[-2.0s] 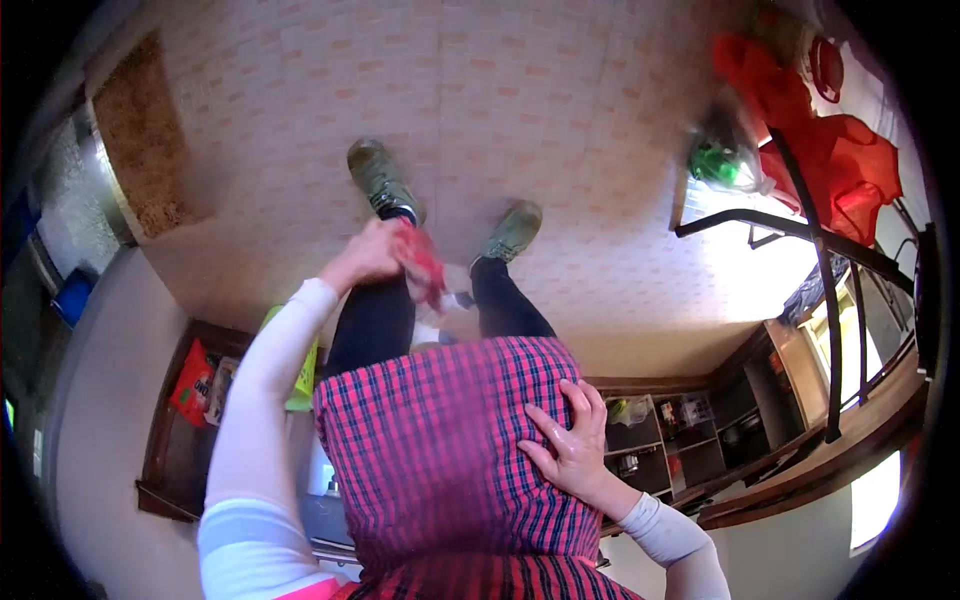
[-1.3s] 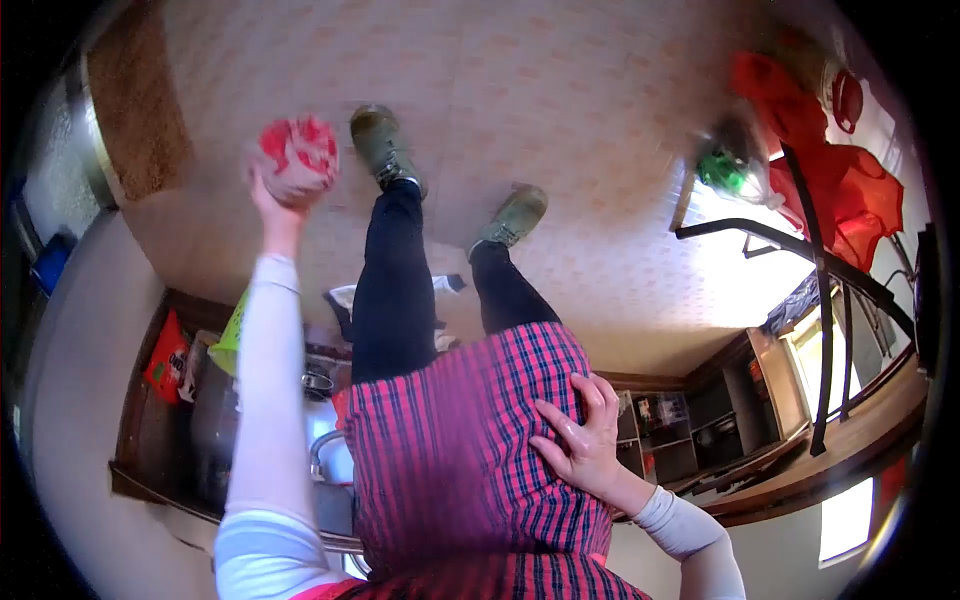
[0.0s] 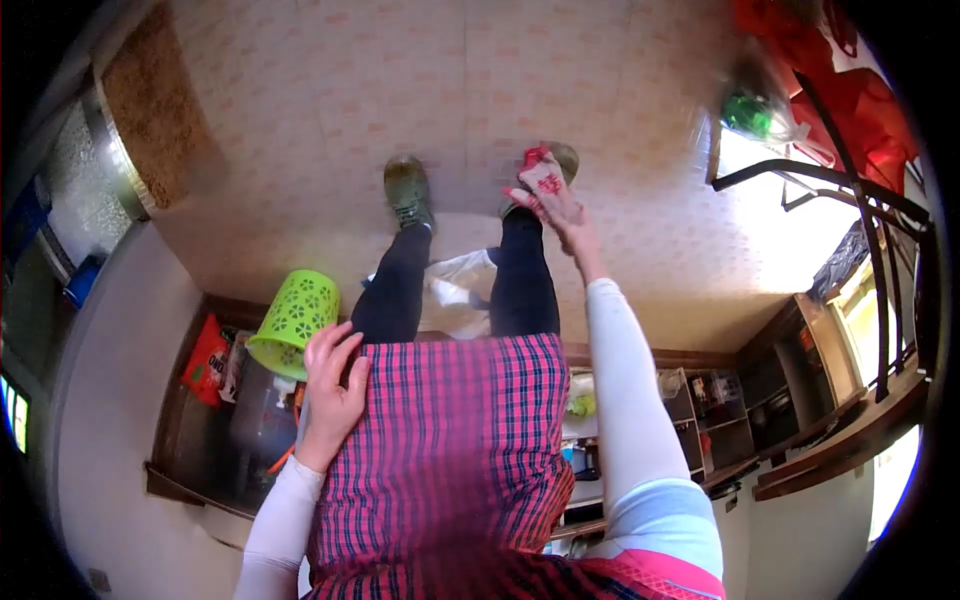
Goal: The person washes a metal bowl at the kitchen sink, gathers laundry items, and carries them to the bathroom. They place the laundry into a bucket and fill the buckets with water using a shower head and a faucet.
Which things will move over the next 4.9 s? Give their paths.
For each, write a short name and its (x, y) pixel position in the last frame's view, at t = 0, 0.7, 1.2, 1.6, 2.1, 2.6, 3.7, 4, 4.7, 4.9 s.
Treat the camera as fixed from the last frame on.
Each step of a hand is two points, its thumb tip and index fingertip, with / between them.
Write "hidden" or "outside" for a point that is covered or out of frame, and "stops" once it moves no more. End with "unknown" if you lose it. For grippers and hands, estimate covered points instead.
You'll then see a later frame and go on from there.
red and beige patterned cloth: (542, 175) (564, 155) (494, 227) (569, 262) (436, 265) (532, 286) (585, 239) (656, 328) hidden hidden
left hand: (362, 360)/(361, 339) (391, 360)/(386, 336) (496, 332)/(496, 320) (483, 311)/(470, 311) (483, 302)/(473, 301) (502, 316)/(494, 315) (497, 388)/(502, 365) (495, 472)/(503, 450) (239, 552)/(226, 533) (232, 550)/(218, 527)
right hand: (550, 215)/(562, 208) (576, 204)/(590, 195) (522, 239)/(510, 221) (556, 278)/(559, 251) (479, 275)/(469, 266) (524, 246)/(519, 243) (606, 256)/(602, 243) (671, 336)/(668, 312) unknown

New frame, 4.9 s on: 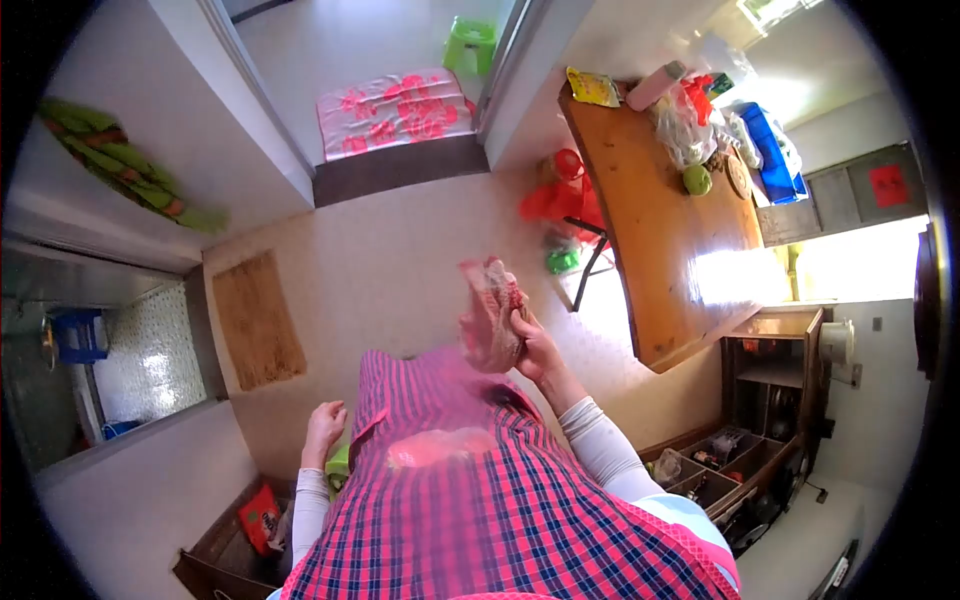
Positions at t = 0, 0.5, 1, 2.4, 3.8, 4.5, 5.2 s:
red and beige patterned cloth: (490, 315) (526, 284) (577, 253) (186, 372) (62, 369) (31, 365) (34, 416)
left hand: (345, 410)/(341, 402) (395, 360)/(391, 355) (437, 347)/(432, 342) (205, 403)/(194, 393) (83, 391)/(83, 386) (36, 372)/(39, 373) (33, 409)/(34, 413)
right hand: (519, 307)/(505, 287) (551, 298)/(540, 277) (591, 236)/(578, 220) (169, 366)/(159, 354) (44, 366)/(42, 366) (26, 355)/(25, 357) (32, 412)/(32, 414)

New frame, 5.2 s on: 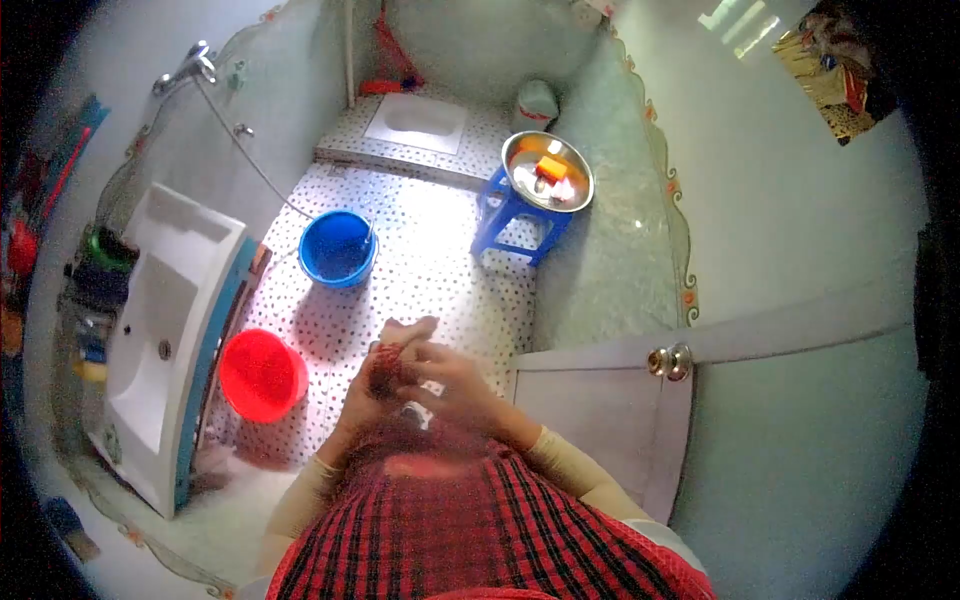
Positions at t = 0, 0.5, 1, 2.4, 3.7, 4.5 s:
red and beige patterned cloth: (396, 360) (311, 309) (292, 296) (303, 287) (320, 287) (366, 269)
left hand: (416, 382)/(409, 341) (301, 249)/(286, 237) (263, 196)/(251, 206) (267, 170)/(264, 171) (298, 182)/(306, 181) (326, 196)/(322, 199)
right hand: (407, 393)/(402, 370) (421, 245)/(413, 231) (430, 184)/(423, 180) (355, 235)/(347, 233) (326, 166)/(316, 166) (325, 181)/(328, 179)

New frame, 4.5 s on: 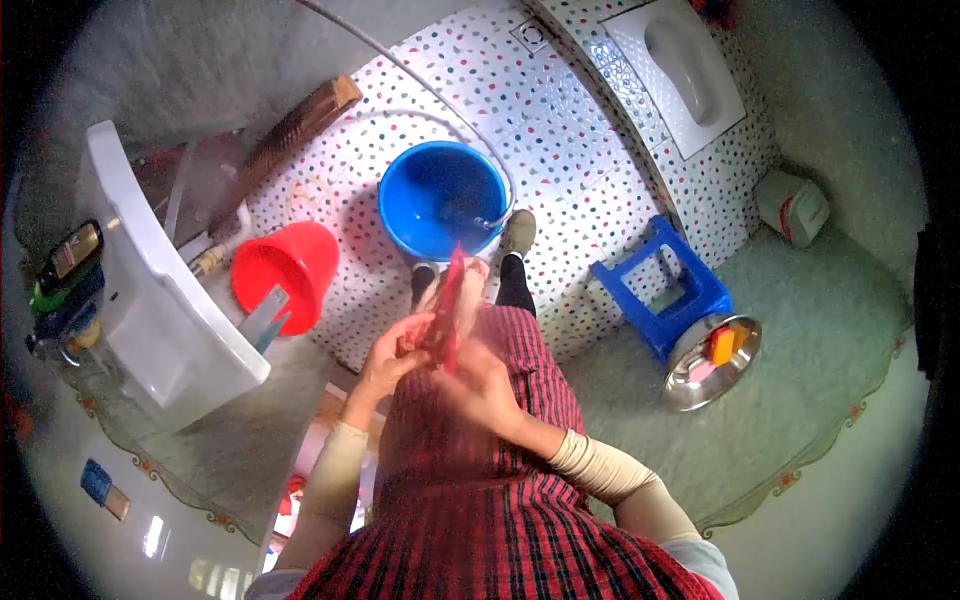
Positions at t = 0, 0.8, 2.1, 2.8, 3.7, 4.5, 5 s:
red and beige patterned cloth: (453, 304) (433, 182) stops
handheld shower head: (471, 219) hidden (415, 254) (407, 248) (286, 178) (281, 317) (298, 316)
left hand: (432, 355)/(430, 313) (410, 288)/(403, 272) (442, 328)/(438, 313) unknown
right hand: (438, 376)/(448, 365) (476, 311)/(477, 289) (484, 261)/(478, 250) (497, 257)/(482, 241) (412, 265)/(390, 208) (308, 301)/(294, 303) (308, 316)/(301, 315)

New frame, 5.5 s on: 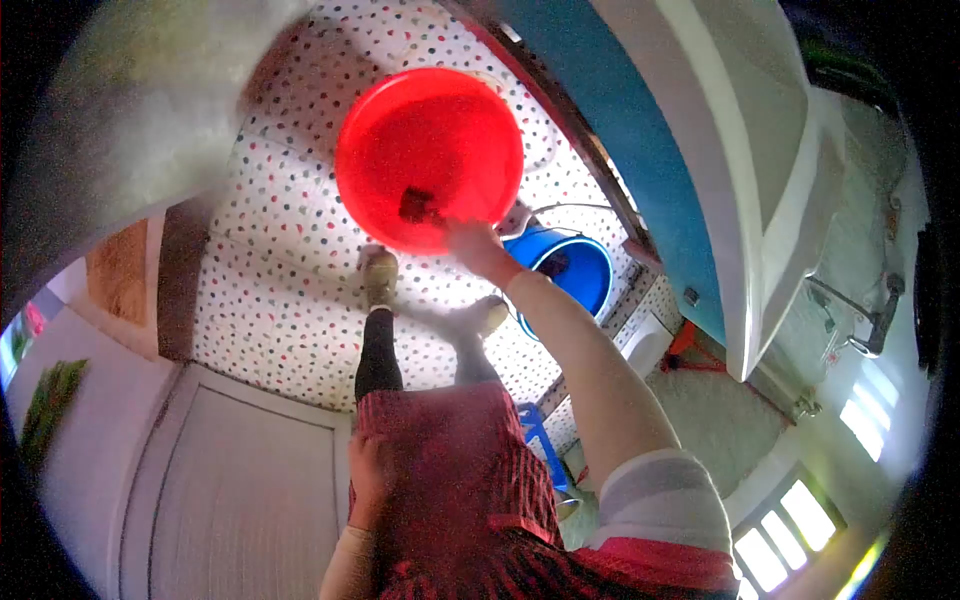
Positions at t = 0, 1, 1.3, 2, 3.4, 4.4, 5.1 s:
blue plastic bucket: (564, 276) (564, 276) (564, 276) (561, 287) (534, 298) (564, 329) (564, 329)
red plastic bucket: (429, 160) (569, 185) (607, 195) (591, 189) (670, 299) (699, 331) (699, 331)
handheld shower head: (422, 207) (578, 225) (617, 233) (588, 224) (644, 309) (669, 347) (669, 347)
left hand: (388, 451)/(386, 439) (449, 418)/(456, 406) (511, 366)/(513, 356) (518, 278)/(511, 264) (490, 291)/(494, 271) (541, 513)/(541, 500) (457, 475)/(448, 454)
right hand: (454, 244)/(453, 235) (608, 242)/(604, 232) (630, 234)/(621, 218) (585, 248)/(583, 243) (630, 342)/(638, 326) (856, 363)/(852, 356) (712, 424)/(712, 413)

